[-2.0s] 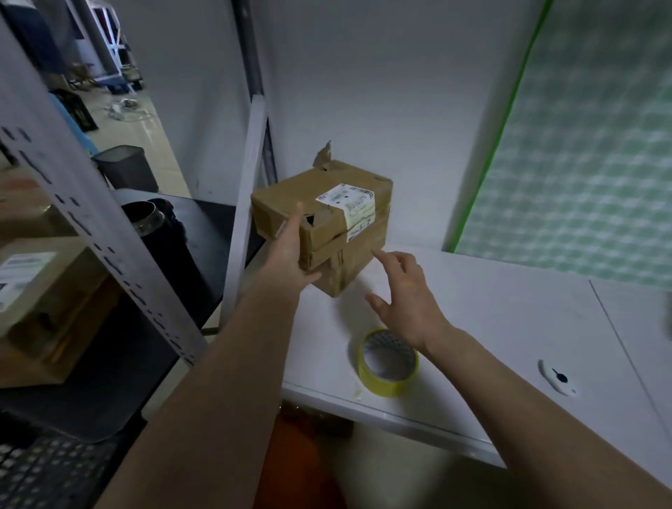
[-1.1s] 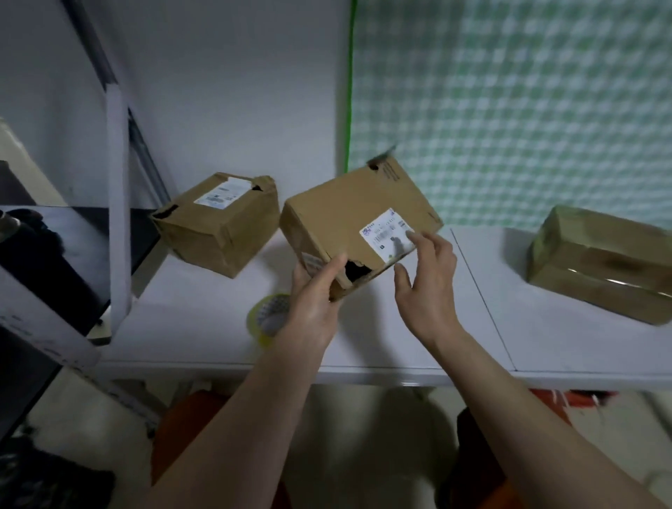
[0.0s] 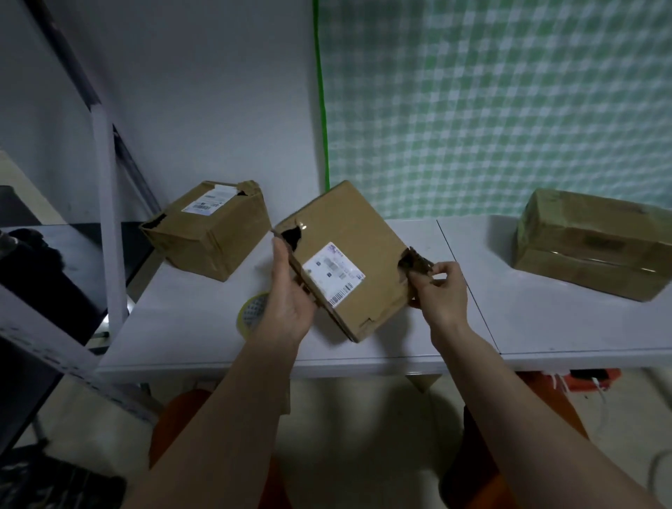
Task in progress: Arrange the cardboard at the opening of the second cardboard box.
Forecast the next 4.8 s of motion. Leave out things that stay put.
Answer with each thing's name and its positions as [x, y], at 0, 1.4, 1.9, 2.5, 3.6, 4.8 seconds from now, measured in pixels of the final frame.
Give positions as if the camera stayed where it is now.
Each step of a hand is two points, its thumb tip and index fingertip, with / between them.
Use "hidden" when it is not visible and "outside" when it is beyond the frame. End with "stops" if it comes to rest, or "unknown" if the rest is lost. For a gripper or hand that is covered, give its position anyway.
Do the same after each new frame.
flat cardboard box with torn corners: [346, 260] [329, 252] [369, 284] [396, 304] stops
left hand: [292, 237]/[315, 241] [342, 286]/[313, 284] [315, 282]/[322, 280] [322, 265]/[330, 274] [322, 303]/[322, 294] [324, 291]/[327, 291]
right hand: [414, 272]/[428, 274] [379, 260]/[397, 258] [353, 307]/[342, 309] [346, 317]/[346, 315] [345, 300]/[343, 297] [348, 325]/[350, 287]

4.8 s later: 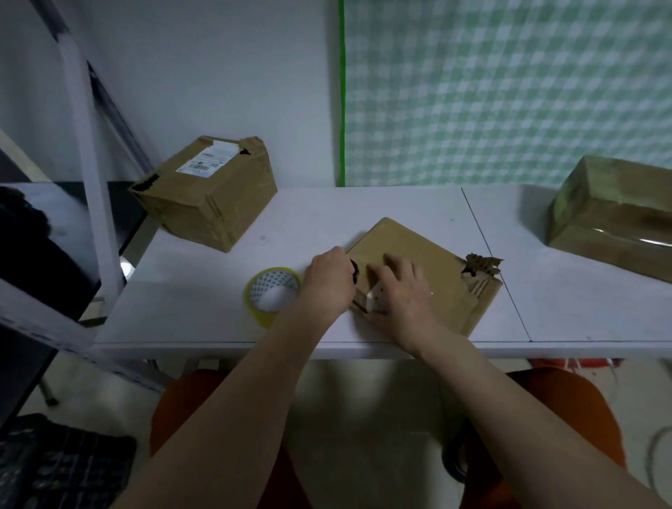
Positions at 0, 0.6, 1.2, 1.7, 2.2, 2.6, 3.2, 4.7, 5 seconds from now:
left hand: [341, 270]/[343, 269] [357, 279]/[344, 263] [347, 271]/[348, 264] [347, 265]/[340, 264] [318, 283]/[322, 264] [336, 266]/[333, 263] [342, 264]/[336, 257] [345, 281]/[346, 272] [346, 286]/[347, 272]
right hand: [367, 308]/[370, 265] [372, 312]/[372, 265] [370, 312]/[371, 270] [367, 310]/[370, 267] [343, 287]/[352, 273] [354, 270]/[359, 266] [356, 286]/[369, 276] [370, 292]/[368, 284] [368, 292]/[366, 280]

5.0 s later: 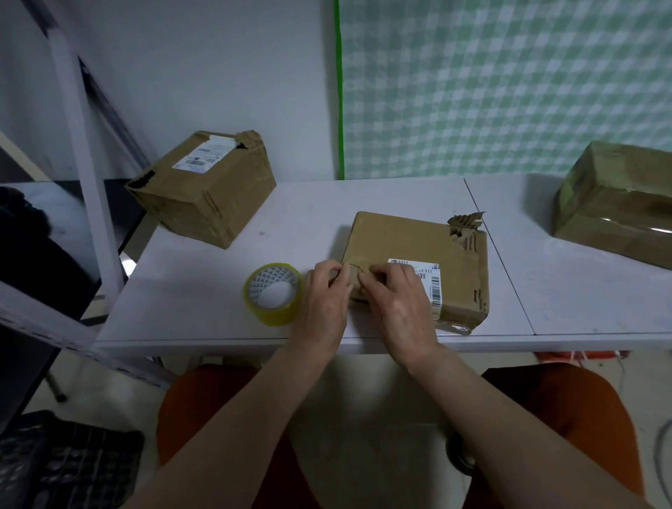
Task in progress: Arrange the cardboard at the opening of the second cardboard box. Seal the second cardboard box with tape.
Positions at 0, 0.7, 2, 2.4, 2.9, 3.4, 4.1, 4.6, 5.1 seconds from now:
flat cardboard box with torn corners: [416, 270] [424, 258] [388, 244] [392, 254] stops
yellow tape roll: [274, 293] [274, 293] [274, 293] [274, 293] [281, 280] [293, 281] [316, 257] [337, 262] [331, 254]
left hand: [345, 281]/[346, 267] [335, 287]/[339, 247] [337, 308]/[346, 250] [294, 311]/[279, 275] [277, 308]/[275, 293] [256, 267]/[279, 262] [326, 301]/[306, 285] [320, 302]/[328, 298] [338, 300]/[330, 288]
right hand: [367, 287]/[366, 274] [391, 297]/[408, 270] [379, 305]/[374, 264] [382, 309]/[378, 265] [354, 305]/[344, 266] [337, 259]/[333, 247] [312, 254]/[324, 276] [357, 230]/[344, 210] [362, 242]/[344, 212]

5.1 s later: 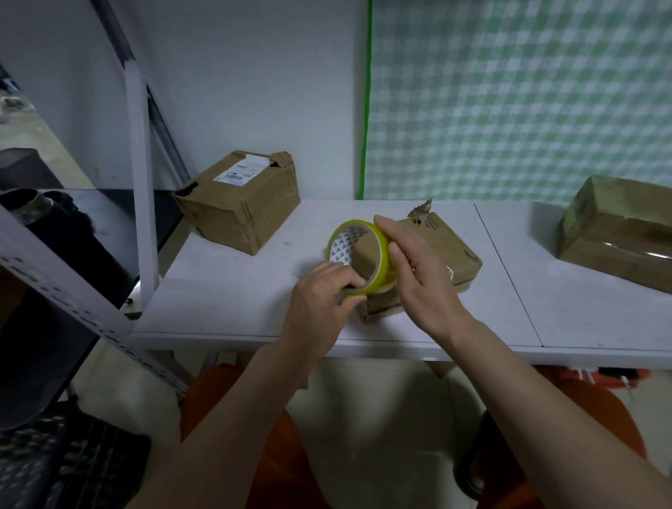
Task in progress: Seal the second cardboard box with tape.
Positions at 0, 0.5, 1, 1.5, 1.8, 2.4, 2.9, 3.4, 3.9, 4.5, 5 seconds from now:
yellow tape roll: [359, 257] [357, 254] [377, 255] [376, 249] [379, 247] [388, 243] [390, 239] [386, 238] [386, 239] stops
left hand: [365, 297]/[358, 286] [365, 293]/[356, 284] [389, 296]/[377, 269] [364, 250]/[362, 244] [370, 258]/[369, 236] [381, 273]/[377, 223] [386, 271]/[384, 222] [380, 268]/[379, 216] [383, 269]/[375, 217] stops
right hand: [391, 245]/[375, 220] [383, 254]/[375, 235] [392, 235]/[389, 239] [382, 260]/[383, 233] [387, 256]/[387, 234] [378, 252]/[375, 239] [381, 266]/[369, 244] [373, 252]/[369, 237] [379, 268]/[364, 241] [381, 267]/[369, 245] [384, 267]/[370, 246]

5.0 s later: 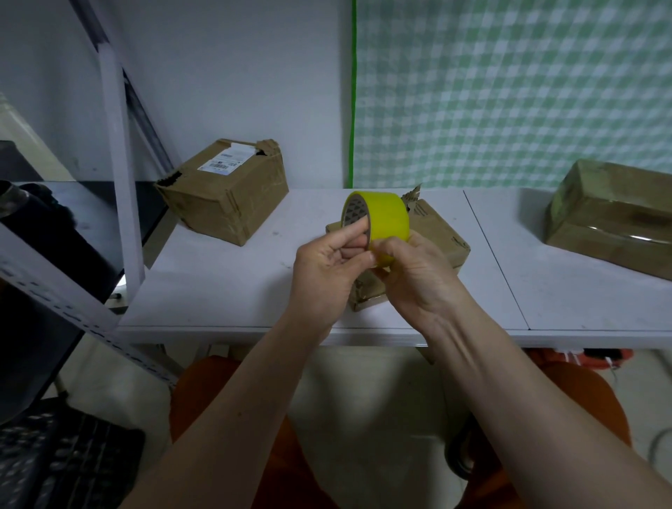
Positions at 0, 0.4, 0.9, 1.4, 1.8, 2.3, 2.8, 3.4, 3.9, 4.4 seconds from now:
yellow tape roll: [375, 228] [379, 228] [372, 244] [363, 245] [365, 245] [370, 248] [374, 251] [365, 247] [400, 236] [377, 237]
left hand: [374, 259]/[363, 208] [373, 253]/[375, 213] [380, 261]/[381, 223] [383, 262]/[383, 225] [388, 263]/[392, 225] [390, 266]/[390, 228] [390, 260]/[385, 225] [387, 261]/[382, 224] [394, 244]/[391, 213] [379, 211]/[383, 221]
right hand: [371, 254]/[356, 232] [373, 246]/[367, 226] [383, 238]/[379, 222] [388, 245]/[394, 220] [396, 243]/[398, 230] [394, 246]/[398, 240] [393, 242]/[389, 229] [390, 243]/[388, 242] [399, 217]/[382, 215] [379, 237]/[363, 233]

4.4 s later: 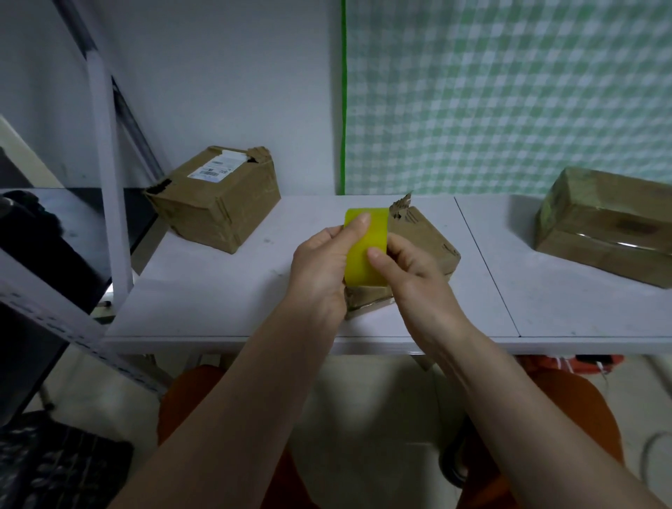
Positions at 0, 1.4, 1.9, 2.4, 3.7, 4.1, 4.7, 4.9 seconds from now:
yellow tape roll: [365, 247] [367, 248] [383, 241] [370, 246] [375, 245] [380, 244] [387, 246] [378, 250]
left hand: [367, 220]/[371, 230] [364, 221]/[364, 229] [386, 273]/[384, 229] [361, 227]/[366, 224] [378, 241]/[377, 224] [378, 242]/[383, 221] [389, 242]/[395, 223] [373, 227]/[389, 226]
right hand: [367, 247]/[351, 243] [375, 243]/[370, 241] [403, 217]/[386, 226] [375, 249]/[367, 239] [386, 232]/[368, 239] [393, 235]/[371, 235] [401, 237]/[378, 234] [381, 249]/[366, 228]

